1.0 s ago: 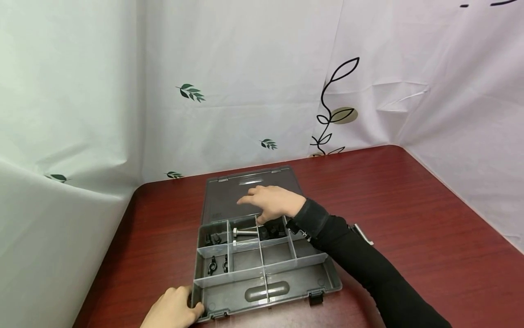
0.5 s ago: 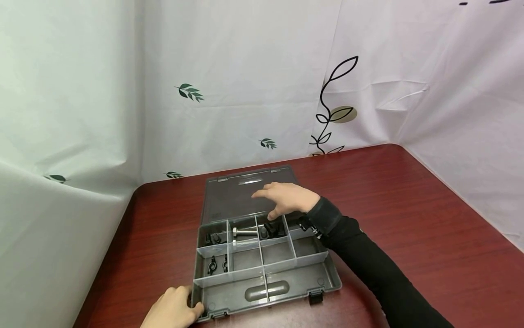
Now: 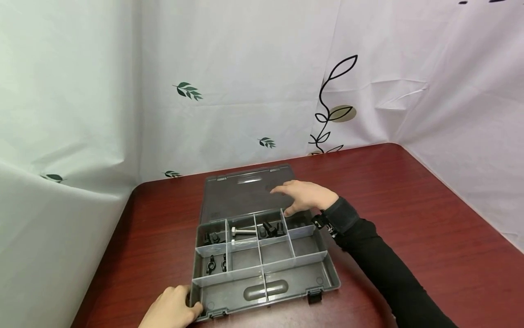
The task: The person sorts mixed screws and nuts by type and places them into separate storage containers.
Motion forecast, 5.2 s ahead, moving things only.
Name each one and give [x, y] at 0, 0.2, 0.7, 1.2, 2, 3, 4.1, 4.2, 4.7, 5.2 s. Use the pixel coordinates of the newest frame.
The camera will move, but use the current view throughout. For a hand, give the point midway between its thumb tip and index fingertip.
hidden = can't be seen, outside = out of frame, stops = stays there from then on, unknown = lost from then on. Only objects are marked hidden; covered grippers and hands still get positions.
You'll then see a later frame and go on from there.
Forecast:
small black eye bolt: hidden hidden hidden hidden hidden [338, 225] [333, 217] [332, 215] [319, 212] [300, 213]
right hand: [275, 205] [281, 204] [297, 204] [319, 211] [337, 224] [336, 225] [332, 212] [330, 211] [317, 209] [295, 209]

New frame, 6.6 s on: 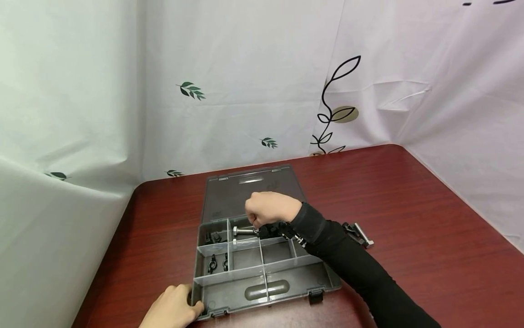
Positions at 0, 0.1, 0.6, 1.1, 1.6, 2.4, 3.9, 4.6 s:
small black eye bolt: [257, 231] [254, 234] [238, 244] [222, 251] [217, 256] [217, 263] stops
right hand: [254, 226] [251, 227] [234, 231] [217, 240] [207, 250] [212, 244] [250, 226] [271, 218]

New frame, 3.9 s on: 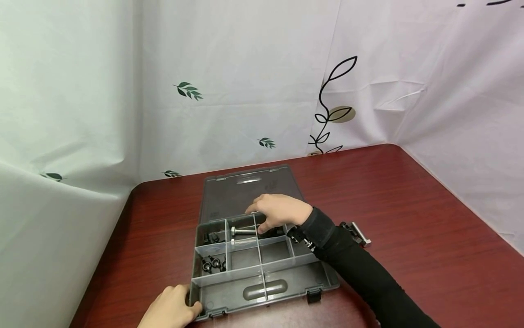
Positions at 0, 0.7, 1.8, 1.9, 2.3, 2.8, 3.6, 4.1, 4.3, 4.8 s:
right hand: [248, 226] [268, 218] [313, 209] [317, 209] [331, 217] [340, 228] [341, 230] [340, 228] stops

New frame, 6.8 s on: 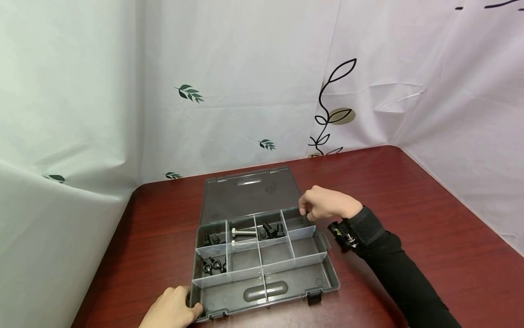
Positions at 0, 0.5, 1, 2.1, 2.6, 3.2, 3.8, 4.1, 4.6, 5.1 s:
small black eye bolt: [307, 215] [287, 215] [272, 222] [241, 237] [220, 250] [210, 262] [210, 262] [210, 262] hidden hidden
right hand: [305, 218] [285, 219] [270, 225] [237, 241] [218, 253] [202, 259] [207, 252] [230, 234] [263, 217] [278, 211]

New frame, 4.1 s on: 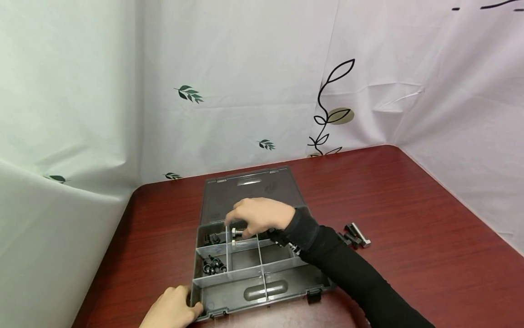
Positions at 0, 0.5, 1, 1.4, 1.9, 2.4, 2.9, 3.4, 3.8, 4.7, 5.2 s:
black hex bolt: [342, 240] [342, 240] [342, 240] [342, 240] [342, 240] [342, 240] [342, 240] [342, 240] [344, 240] [342, 234] [326, 222]
right hand: [230, 234] [263, 216] [278, 211] [290, 209] [307, 208] [324, 215] [332, 235] [341, 250] [341, 246] [339, 239] [323, 226]

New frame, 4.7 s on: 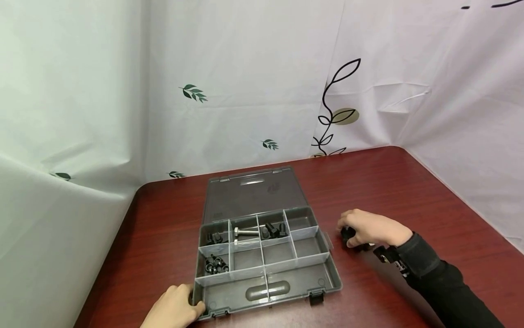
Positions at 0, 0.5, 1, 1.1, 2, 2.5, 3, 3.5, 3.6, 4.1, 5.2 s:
black hex bolt: [346, 236] [330, 223] [315, 221] [312, 220] [282, 220] [275, 221] [274, 228] stops
right hand: [342, 241] [326, 227] [311, 225] [308, 225] [276, 225] [269, 225] [268, 219] [283, 215] [287, 214] [311, 213] [343, 227]

